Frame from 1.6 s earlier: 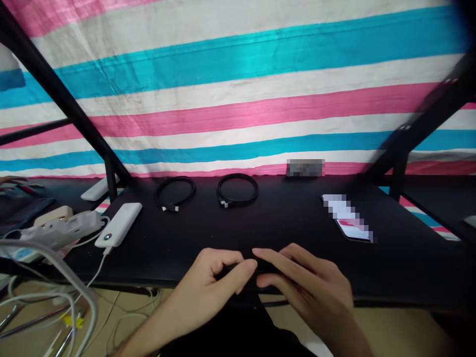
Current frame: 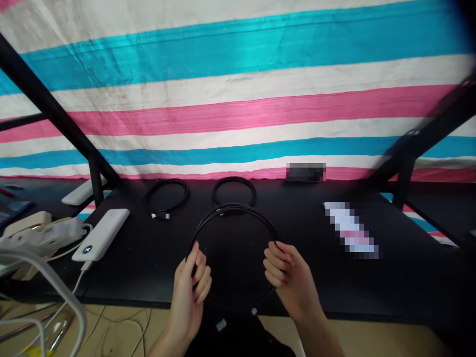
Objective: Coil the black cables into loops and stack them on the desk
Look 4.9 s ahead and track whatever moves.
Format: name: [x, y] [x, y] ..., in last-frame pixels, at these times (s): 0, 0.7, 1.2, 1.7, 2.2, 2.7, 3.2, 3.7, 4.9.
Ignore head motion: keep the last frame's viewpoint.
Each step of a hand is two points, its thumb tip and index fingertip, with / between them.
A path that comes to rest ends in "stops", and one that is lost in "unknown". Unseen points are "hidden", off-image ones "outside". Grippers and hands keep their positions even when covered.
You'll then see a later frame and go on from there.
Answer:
black cable with silver plugs: [235, 255] [240, 264] [225, 243] [234, 193] stops
black cable with silver plugs: [167, 197] [167, 197] [167, 197] [167, 197] [167, 197] [166, 201] [201, 273] [209, 276] [269, 273]
left hand: [203, 242]/[197, 265] [193, 238]/[185, 254] [193, 239]/[189, 264] [218, 202]/[219, 207] [216, 205]/[214, 198] [173, 217]/[174, 216] [227, 305]/[235, 300] [189, 266]/[172, 244] [173, 305]/[177, 313]
right hand: [274, 242]/[286, 263] [293, 251]/[304, 272] [244, 258]/[246, 261] [246, 208]/[245, 223] [241, 199]/[246, 197] [258, 265]/[248, 256] [226, 283]/[224, 267] [243, 279]/[231, 278] [337, 303]/[320, 286]

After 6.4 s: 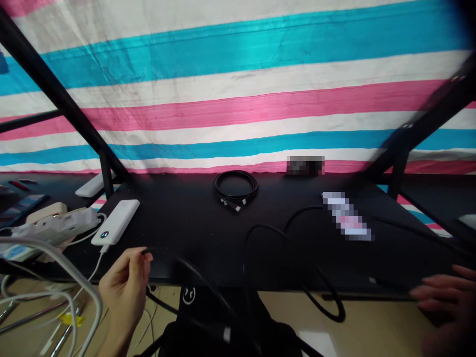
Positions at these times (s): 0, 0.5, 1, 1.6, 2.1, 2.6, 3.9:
black cable with silver plugs: [275, 263] [276, 266] [254, 265] [243, 261] [231, 278] [260, 274] [260, 259]
left hand: [141, 248]/[146, 255] [152, 249]/[146, 277] outside/[180, 349] [85, 340]/[87, 316] [165, 311]/[129, 328] [154, 298]/[143, 295] [216, 247]/[206, 273]

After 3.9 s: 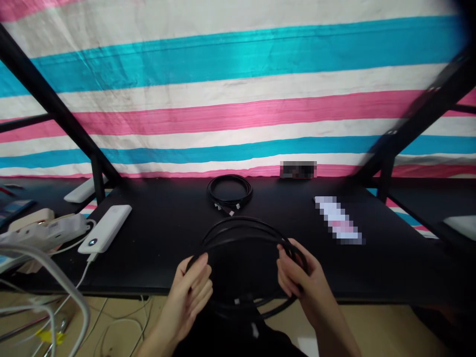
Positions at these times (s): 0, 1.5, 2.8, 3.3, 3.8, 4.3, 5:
black cable with silver plugs: [249, 266] [230, 265] [248, 277] [248, 294] [243, 288] [232, 248] [229, 225]
left hand: [205, 254]/[195, 281] [188, 258]/[188, 294] [216, 252]/[222, 268] [210, 248]/[220, 272] [240, 282]/[227, 269] [203, 224]/[195, 229] [207, 220]/[201, 239]
right hand: [277, 252]/[273, 251] [299, 249]/[279, 250] [286, 238]/[269, 227] [270, 264]/[258, 259] [248, 281]/[241, 258] [242, 248]/[242, 246] [242, 220]/[235, 218]

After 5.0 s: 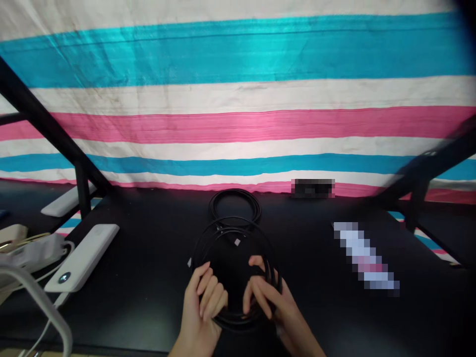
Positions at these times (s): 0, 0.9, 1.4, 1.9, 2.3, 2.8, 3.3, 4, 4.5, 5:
black cable with silver plugs: [235, 208] [235, 208] [235, 208] [235, 208] [235, 208] [235, 208] [235, 208] [234, 211] [181, 212] [155, 215]
black cable with silver plugs: [236, 273] [239, 203] [236, 206] [234, 207] [234, 207] [234, 207] [234, 207] [234, 206] [182, 207] [155, 209]
black cable with silver plugs: [235, 211] [235, 211] [235, 211] [235, 211] [235, 211] [235, 211] [235, 211] [234, 214] [181, 215] [155, 218]
left hand: [207, 261]/[199, 292] [223, 217]/[226, 222] [202, 215]/[208, 223] [198, 228]/[201, 232] [200, 229]/[202, 233] [201, 230]/[202, 233] [201, 230]/[202, 233] [247, 235]/[243, 225] [190, 231]/[187, 223] [155, 226]/[155, 231]
right hand: [256, 274]/[244, 261] [249, 217]/[250, 209] [255, 213]/[261, 205] [273, 223]/[272, 222] stops

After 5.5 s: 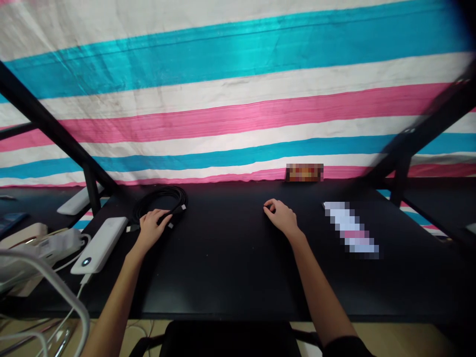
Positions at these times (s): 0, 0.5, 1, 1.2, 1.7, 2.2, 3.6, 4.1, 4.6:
black cable with silver plugs: [161, 201] [158, 198] [133, 182] [152, 186] [227, 244] [227, 250] [222, 217] [222, 221] [217, 223]
left hand: [171, 215]/[171, 213] [161, 207]/[164, 208] [121, 188]/[134, 187] [125, 196]/[138, 194] [226, 239]/[232, 241] [201, 236]/[213, 248] [165, 241]/[155, 236] [143, 247]/[147, 258] [167, 258]/[174, 265]
right hand: [266, 209]/[266, 207] [266, 209]/[265, 208] [265, 209]/[265, 208] [264, 210]/[264, 208] [241, 217]/[242, 230] [240, 220]/[235, 227] [285, 189]/[280, 176] [285, 185]/[279, 179] [275, 190]/[257, 188]

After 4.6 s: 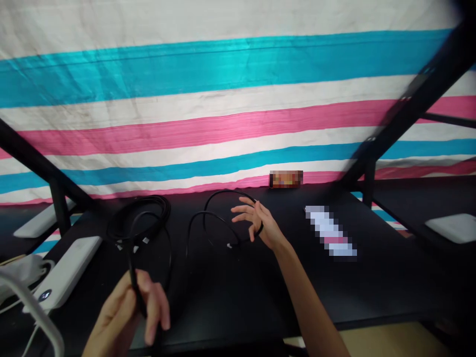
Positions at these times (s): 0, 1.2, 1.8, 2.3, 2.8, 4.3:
black cable with silver plugs: [197, 238] [223, 236] [218, 285] [211, 315] [216, 314] [219, 320]
left hand: [133, 287]/[143, 293] [237, 279]/[247, 275] [184, 270]/[181, 313] [198, 287]/[177, 324] [195, 293]/[178, 314] [172, 278]/[191, 305]
right hand: [255, 200]/[238, 199] [229, 233]/[214, 215] [240, 264]/[233, 269] [250, 276]/[222, 266] [257, 281]/[244, 269] [265, 278]/[249, 268]

